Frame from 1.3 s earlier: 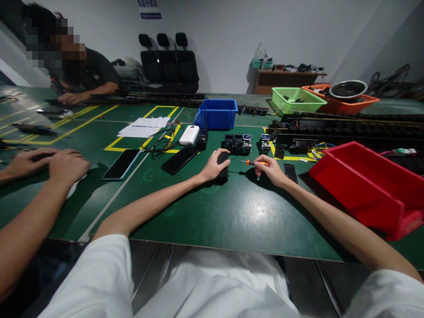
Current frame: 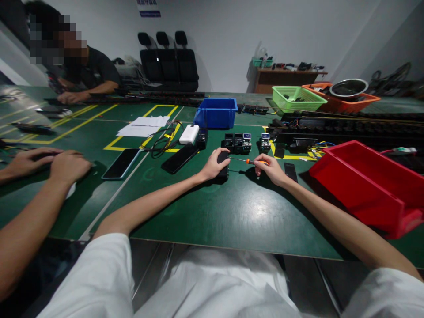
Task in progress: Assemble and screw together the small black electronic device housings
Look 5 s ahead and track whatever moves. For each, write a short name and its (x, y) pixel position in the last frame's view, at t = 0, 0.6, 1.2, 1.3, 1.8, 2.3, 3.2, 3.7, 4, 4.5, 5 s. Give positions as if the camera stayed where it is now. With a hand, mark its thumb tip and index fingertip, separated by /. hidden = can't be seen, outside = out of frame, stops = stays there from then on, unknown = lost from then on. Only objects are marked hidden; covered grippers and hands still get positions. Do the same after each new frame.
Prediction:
left hand: (229, 160)/(230, 153) (229, 160)/(230, 153) (230, 161)/(231, 154) (230, 161)/(231, 154) (232, 166)/(231, 150) (230, 168)/(231, 153) stops
right hand: (255, 162)/(256, 163) (255, 163)/(256, 163) (257, 160)/(259, 166) (257, 160)/(258, 166) (256, 166)/(260, 164) (255, 171)/(257, 168) (254, 164)/(254, 172) (252, 170)/(254, 166) (252, 171)/(254, 169) (252, 169)/(258, 173) (251, 170)/(254, 166)

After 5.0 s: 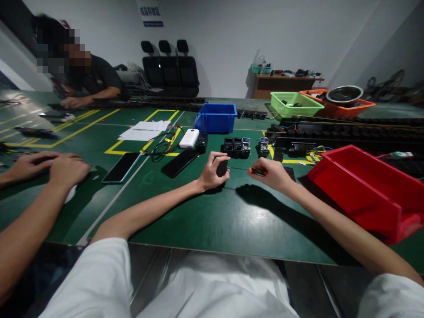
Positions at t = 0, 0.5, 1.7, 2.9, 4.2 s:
small black device housing: (222, 170) (222, 170) (222, 166) (236, 174) (239, 175)
orange and black screwdriver: (252, 170) (253, 170) (249, 171) (263, 176) hidden
left hand: (228, 171)/(229, 159) (228, 172)/(230, 159) (222, 161)/(221, 149) (244, 188)/(242, 167) (248, 190)/(242, 168)
right hand: (250, 174)/(253, 170) (250, 174)/(253, 175) (250, 174)/(249, 172) (239, 186)/(239, 172) (247, 181)/(246, 166)

